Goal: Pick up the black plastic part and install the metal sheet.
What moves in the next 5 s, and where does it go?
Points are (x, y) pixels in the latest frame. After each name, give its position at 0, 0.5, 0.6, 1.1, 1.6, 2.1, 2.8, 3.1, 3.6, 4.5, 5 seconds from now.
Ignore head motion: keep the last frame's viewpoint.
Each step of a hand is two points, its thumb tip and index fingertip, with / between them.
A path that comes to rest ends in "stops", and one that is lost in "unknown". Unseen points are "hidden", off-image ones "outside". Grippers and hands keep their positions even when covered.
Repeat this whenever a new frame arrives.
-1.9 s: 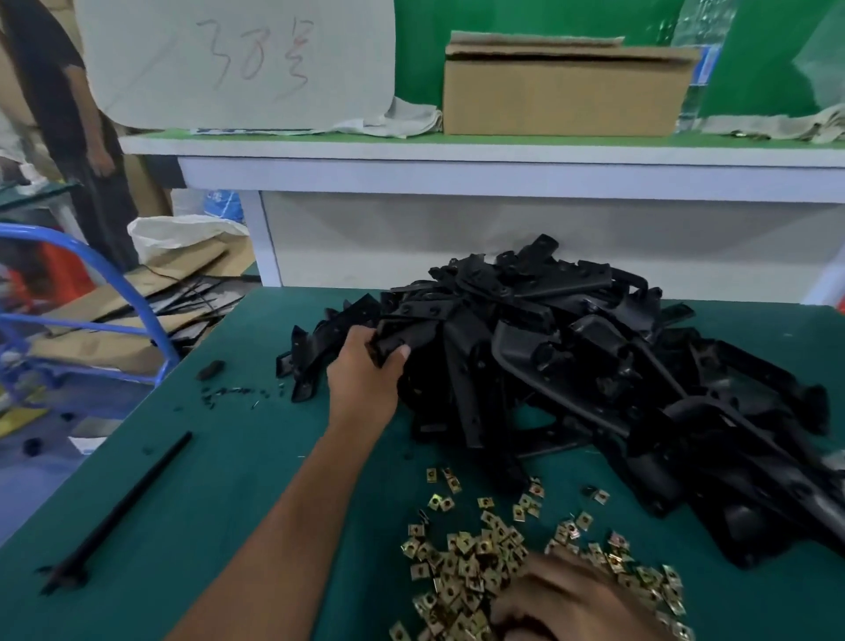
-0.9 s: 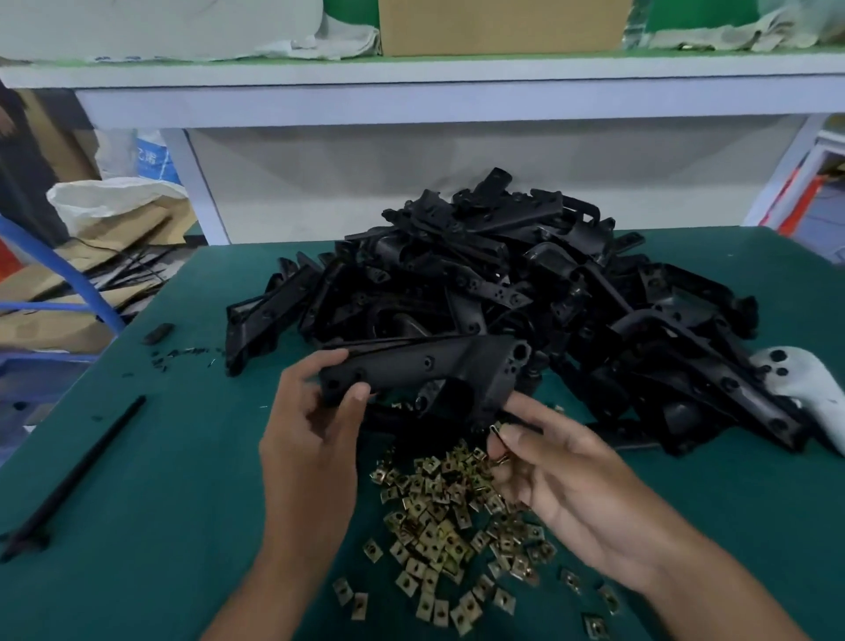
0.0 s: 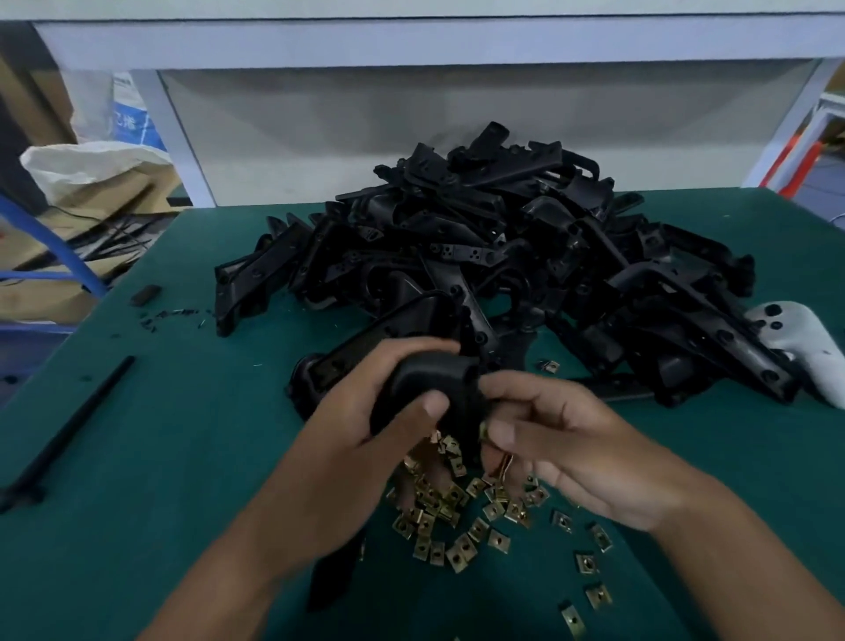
black plastic bracket: (416, 416) (443, 445) (444, 449) (432, 459) (433, 467) (438, 470) (408, 452) (411, 459) (411, 460) (414, 465) (414, 468)
brass metal clip: (486, 431) (511, 373) (512, 373) (504, 381) (494, 401) (484, 405) (415, 368) (425, 374) (426, 372) (440, 383) (441, 384)
brass metal clip: (506, 465) (502, 399) (501, 398) (492, 396) hidden hidden (497, 380) (497, 381) (500, 386) (493, 407) (492, 414)
left hand: (439, 396)/(448, 357) (453, 399)/(477, 414) (454, 402)/(475, 416) (451, 397)/(464, 414) (459, 414)/(470, 429) (465, 411)/(471, 427) (457, 422)/(446, 408) (475, 430)/(452, 412) (467, 425)/(457, 409) (482, 439)/(463, 414) (477, 442)/(460, 415)
right hand: (485, 427)/(462, 396) (510, 377)/(499, 369) (508, 374)/(500, 373) (506, 384)/(512, 375) (507, 395)/(478, 399) (492, 397)/(494, 417) (509, 389)/(501, 359) (497, 384)/(493, 362) (504, 374)/(492, 383) (493, 382)/(507, 426) (493, 391)/(513, 430)

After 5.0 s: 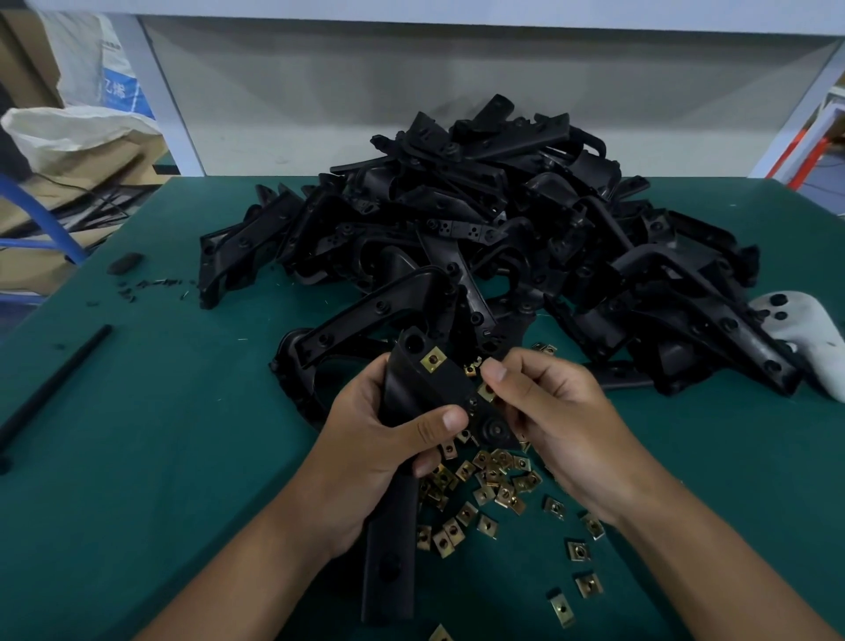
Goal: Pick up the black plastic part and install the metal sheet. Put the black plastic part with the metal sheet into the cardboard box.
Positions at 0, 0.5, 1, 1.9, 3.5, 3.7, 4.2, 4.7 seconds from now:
black plastic bracket: (401, 447) (403, 445) (395, 441) (448, 408) hidden hidden hidden hidden
black plastic bracket: (378, 305) (378, 305) (378, 305) (378, 305) (378, 305) (388, 312) (291, 247) (392, 360)
brass metal clip: (433, 359) (437, 362) (424, 356) (444, 337) hidden hidden hidden hidden
brass metal clip: (486, 393) (483, 396) (470, 384) (496, 355) hidden hidden hidden hidden
left hand: (469, 420)/(451, 393) (477, 425)/(456, 389) (460, 409)/(441, 383) (424, 364)/(451, 366) (486, 231)/(479, 242) (371, 334)/(348, 299) (308, 311)/(331, 305) (415, 373)/(385, 315)
right hand: (488, 368)/(507, 410) (486, 371)/(511, 419) (477, 390)/(468, 395) (496, 366)/(489, 332) (503, 570)/(481, 507) (422, 493)/(408, 442) (445, 424)/(455, 415) (506, 361)/(483, 344)

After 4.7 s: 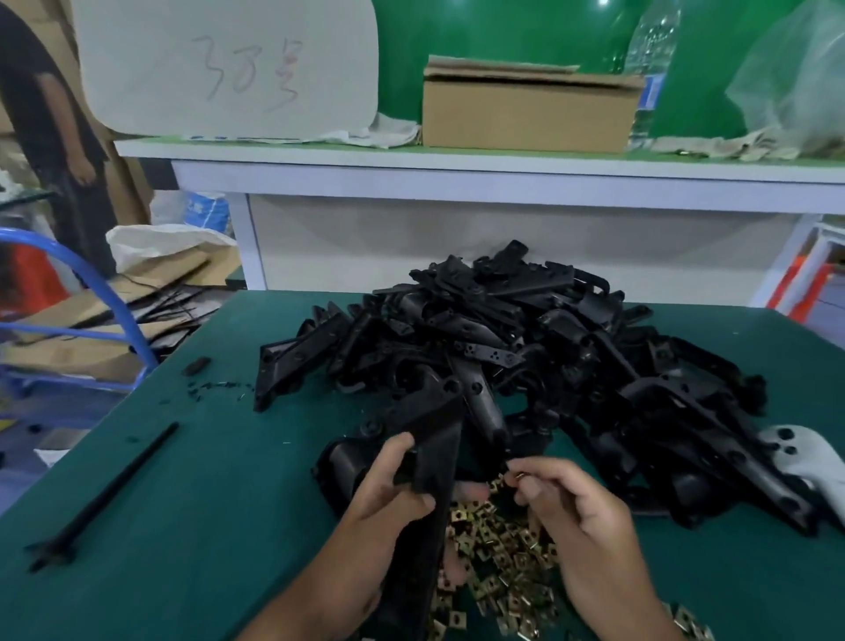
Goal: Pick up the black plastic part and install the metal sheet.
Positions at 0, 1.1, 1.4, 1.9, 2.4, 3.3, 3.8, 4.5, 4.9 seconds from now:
black plastic bracket: (425, 476) (431, 560) (429, 557) (431, 552) (530, 614) (489, 607) stops
brass metal clip: (519, 477) (473, 479) (475, 479) (477, 488) (573, 579) (548, 564) stops
brass metal clip: hidden hidden hidden hidden hidden (504, 494) (496, 520) stops
left hand: (446, 491)/(420, 433) (482, 515)/(488, 522) (480, 510)/(488, 504) (467, 502)/(492, 498) (524, 567)/(553, 554) (509, 554)/(505, 585) (509, 552)/(523, 581) (511, 551)/(517, 590) (511, 550)/(512, 595)
right hand: (527, 485)/(506, 467) (466, 477)/(455, 466) (470, 470)/(459, 464) (484, 511)/(470, 470) (490, 540)/(480, 543) (508, 490)/(495, 479) (499, 515)/(507, 515) (498, 511)/(514, 516) (504, 518)/(514, 516)

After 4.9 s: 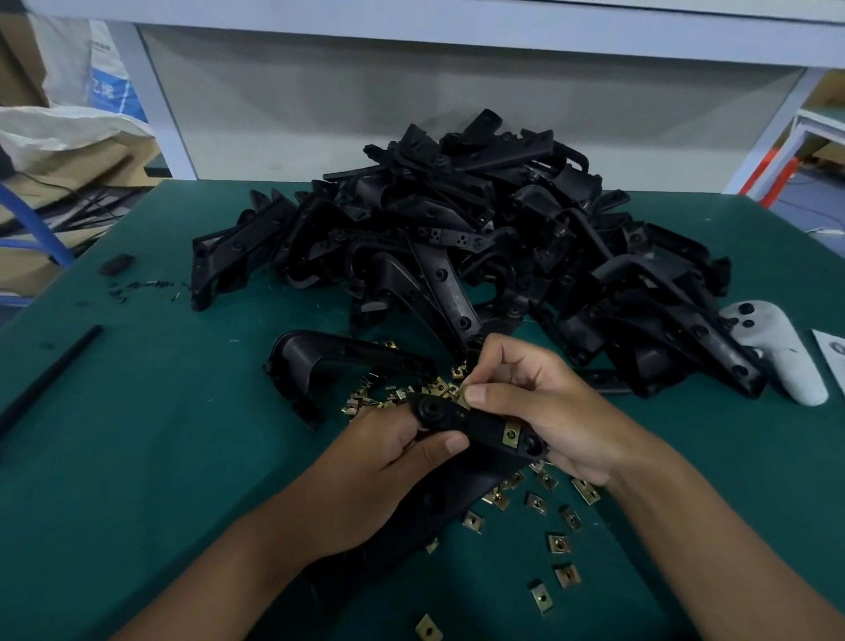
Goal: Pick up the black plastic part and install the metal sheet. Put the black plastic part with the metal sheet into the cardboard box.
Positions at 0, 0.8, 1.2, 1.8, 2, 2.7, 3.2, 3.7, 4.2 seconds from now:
black plastic bracket: (446, 478) (425, 456) (424, 422) outside outside hidden hidden hidden hidden
black plastic bracket: (325, 357) (325, 357) (325, 357) (339, 361) (343, 362) (359, 366) (300, 298) (408, 280) (394, 349)
brass metal clip: (511, 435) (482, 375) (469, 345) hidden hidden hidden hidden hidden hidden
brass metal clip: (463, 398) (442, 387) (414, 353) outside hidden hidden hidden hidden hidden
brass metal clip: hidden hidden hidden hidden hidden hidden hidden (489, 395) (522, 356)
left hand: (473, 425)/(473, 466) (449, 407)/(446, 373) (422, 376)/(415, 354) outside unknown
right hand: (466, 396)/(478, 394) (474, 363)/(442, 369) (474, 372)/(462, 339) unknown

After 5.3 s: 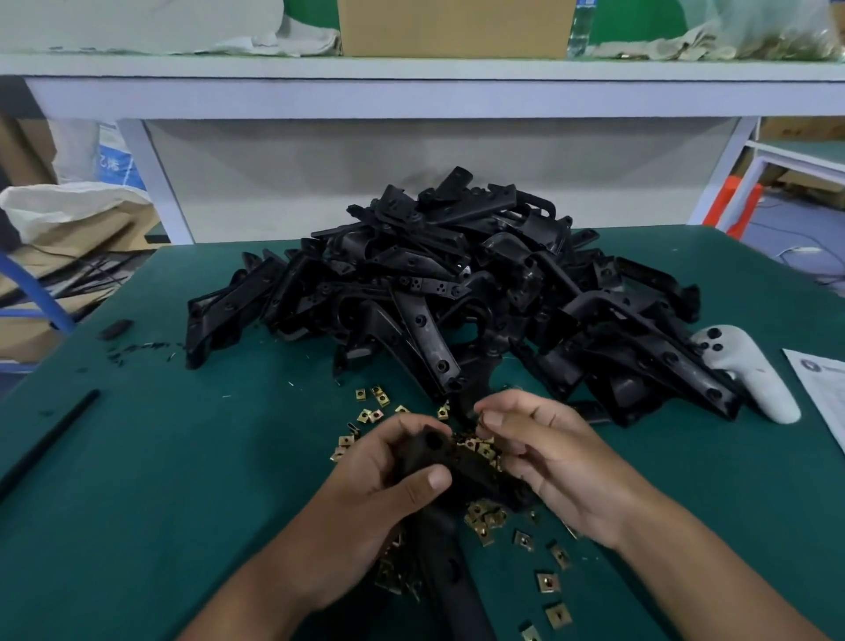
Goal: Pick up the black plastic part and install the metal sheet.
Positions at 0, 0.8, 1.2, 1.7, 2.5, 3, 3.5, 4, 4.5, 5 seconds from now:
black plastic bracket: (438, 509) (437, 511) (435, 514) (425, 514) (445, 528) (449, 536) (442, 516) (439, 514) (436, 510) (422, 503)
brass metal clip: (481, 418) (468, 440) (476, 429) (498, 416) (472, 433) (476, 447) (459, 431) (448, 437) (437, 426) (426, 419)
left hand: (454, 473)/(451, 443) (456, 466)/(457, 444) (442, 450)/(440, 437) (428, 437)/(421, 427) (457, 464)/(451, 440) (462, 476)/(458, 447) (448, 460)/(447, 433) (446, 451)/(437, 428) (428, 441)/(424, 422) (418, 433)/(423, 399)
right hand: (483, 423)/(467, 412) (479, 435)/(464, 426) (477, 424)/(465, 423) (493, 421)/(482, 382) (476, 426)/(465, 423) (478, 427)/(468, 431) (478, 426)/(455, 416) (473, 418)/(440, 412) outside outside

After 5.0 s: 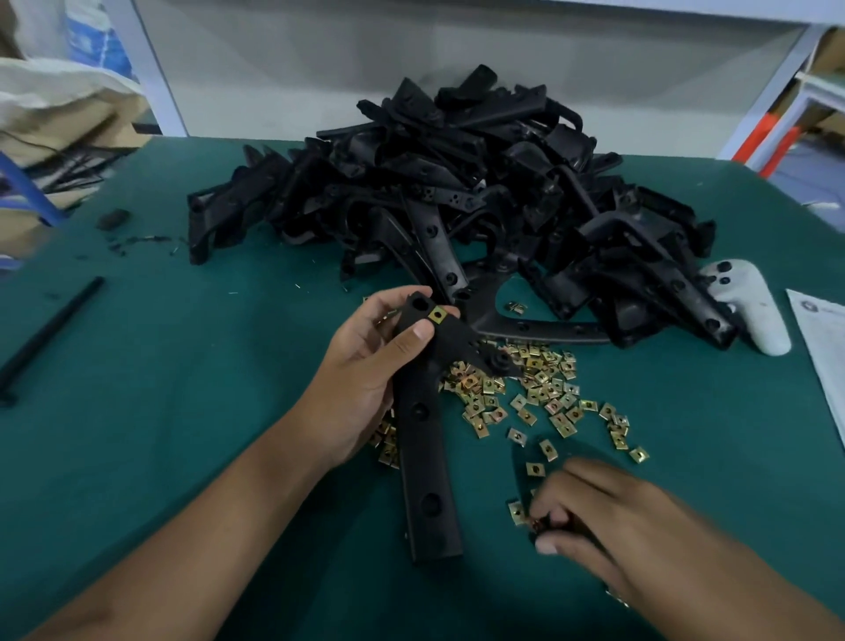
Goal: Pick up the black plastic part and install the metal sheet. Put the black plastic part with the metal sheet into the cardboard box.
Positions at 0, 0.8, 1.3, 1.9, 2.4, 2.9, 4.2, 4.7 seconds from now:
black plastic bracket: (428, 390) (395, 381) (404, 391) (407, 385) (412, 372) (683, 383) hidden hidden
black plastic bracket: (508, 321) hidden hidden hidden hidden hidden (490, 314) (475, 234)
brass metal clip: (437, 315) (405, 305) (411, 310) (412, 311) (398, 296) (682, 298) hidden hidden
brass metal clip: (536, 525) (467, 309) (461, 325) (456, 329) (442, 310) (762, 316) hidden hidden
left hand: (429, 326)/(434, 296) (434, 338)/(420, 312) (450, 361)/(419, 316) (452, 358)/(417, 314) (426, 317)/(399, 297) (733, 338)/(710, 294) (466, 289)/(446, 280) (435, 209)/(428, 204)
right hand: (521, 541)/(516, 510) (467, 313)/(462, 305) (469, 322)/(463, 318) (477, 317)/(450, 323) (446, 327)/(447, 300) (765, 333)/(780, 293) unknown

